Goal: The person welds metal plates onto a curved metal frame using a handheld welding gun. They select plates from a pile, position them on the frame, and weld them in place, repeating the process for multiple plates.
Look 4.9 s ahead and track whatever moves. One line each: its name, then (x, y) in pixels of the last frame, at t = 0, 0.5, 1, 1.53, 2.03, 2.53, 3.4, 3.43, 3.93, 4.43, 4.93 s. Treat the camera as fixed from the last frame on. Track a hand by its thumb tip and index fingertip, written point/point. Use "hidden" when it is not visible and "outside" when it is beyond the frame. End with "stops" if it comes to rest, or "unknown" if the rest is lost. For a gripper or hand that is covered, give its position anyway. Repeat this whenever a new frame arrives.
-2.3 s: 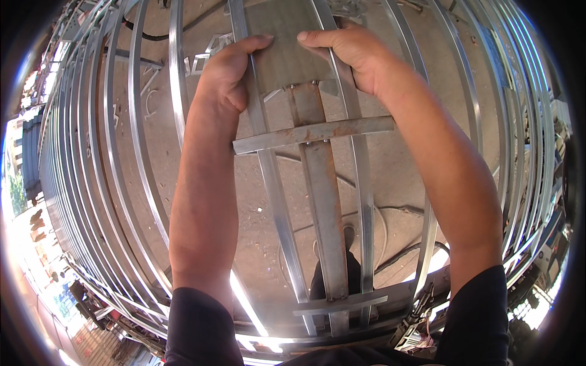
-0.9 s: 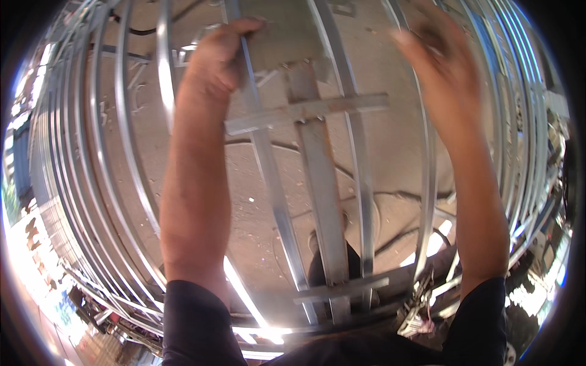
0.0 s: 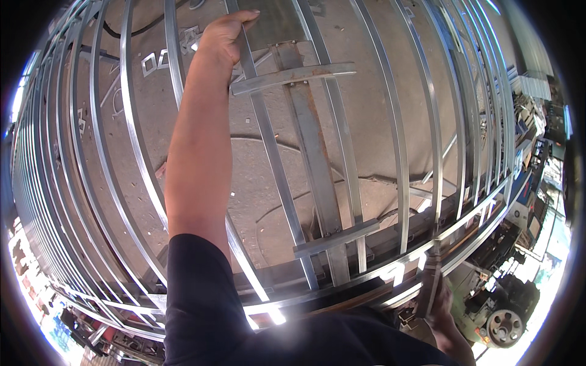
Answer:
silver welding gun with red-taped handle: (429, 285) (429, 198) outside (338, 2) (331, 3) (335, 1) (373, 12) (377, 16) (368, 48) (366, 52) (365, 45)
left hand: (253, 10)/(254, 13) (281, 5)/(284, 7) (255, 16)/(260, 19) (257, 17)/(265, 18) (257, 16)/(264, 18) (257, 17)/(264, 18) (256, 16)/(263, 19) (255, 15)/(262, 19) (253, 9)/(256, 16) outside/(240, 10) outside/(243, 10)
right hand: (419, 287)/(427, 271) (538, 100)/(508, 76) outside/(325, 2) outside/(310, 1) outside outside (377, 4)/(358, 25) (380, 11)/(360, 33) (371, 46)/(352, 73) (369, 53)/(350, 73) (368, 54)/(354, 75)

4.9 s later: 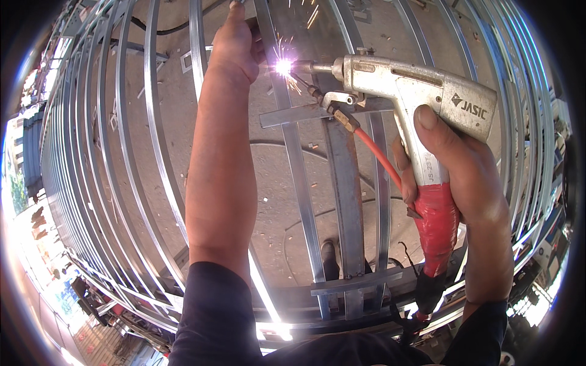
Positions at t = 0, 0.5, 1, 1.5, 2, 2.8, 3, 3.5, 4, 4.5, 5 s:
silver welding gun with red-taped handle: (418, 114) (432, 122) outside (351, 14) (349, 18) (343, 17) (337, 20) (329, 38) (334, 16) (323, 23) (326, 21)
left hand: (247, 8)/(272, 19) (258, 6)/(279, 15) (308, 19)/(307, 21) (313, 10)/(311, 17) (319, 7)/(319, 15) (323, 8)/(328, 14) (323, 9)/(328, 13) (320, 13)/(326, 13) (322, 11)/(327, 13) (320, 11)/(319, 14) (322, 3)/(322, 12)
right hand: (418, 106)/(396, 123) (436, 116)/(418, 133) outside (299, 9)/(352, 11) (307, 25)/(353, 25) (303, 30)/(350, 30) (295, 30)/(346, 24) (279, 45)/(353, 39) (293, 26)/(345, 19) (288, 38)/(346, 47) (290, 38)/(345, 43)

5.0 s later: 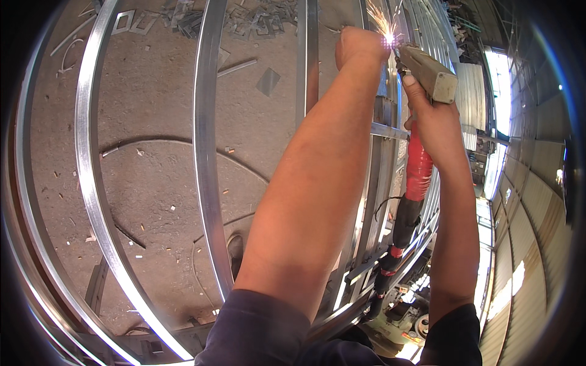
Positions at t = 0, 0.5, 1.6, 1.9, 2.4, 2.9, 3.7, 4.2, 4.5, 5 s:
silver welding gun with red-taped handle: (425, 81) (457, 109) (436, 153) (435, 155) (435, 157) (437, 162) (439, 157) (435, 157) (436, 159) (466, 182)
left hand: (381, 44)/(364, 44) (375, 48)/(369, 49) (372, 48)/(365, 49) (372, 44)/(363, 45) (373, 48)/(366, 48) (371, 46)/(368, 48) (371, 36)/(369, 44) (371, 35)/(370, 42) (372, 34)/(371, 41) (368, 32)/(368, 37)
right hand: (404, 75)/(410, 91) (447, 105)/(446, 110) (422, 158)/(424, 156) (422, 158)/(422, 158) (420, 164)/(424, 162) (423, 169)/(427, 169) (426, 161)/(430, 157) (420, 161)/(422, 161) (421, 164)/(423, 162) (458, 196)/(453, 189)

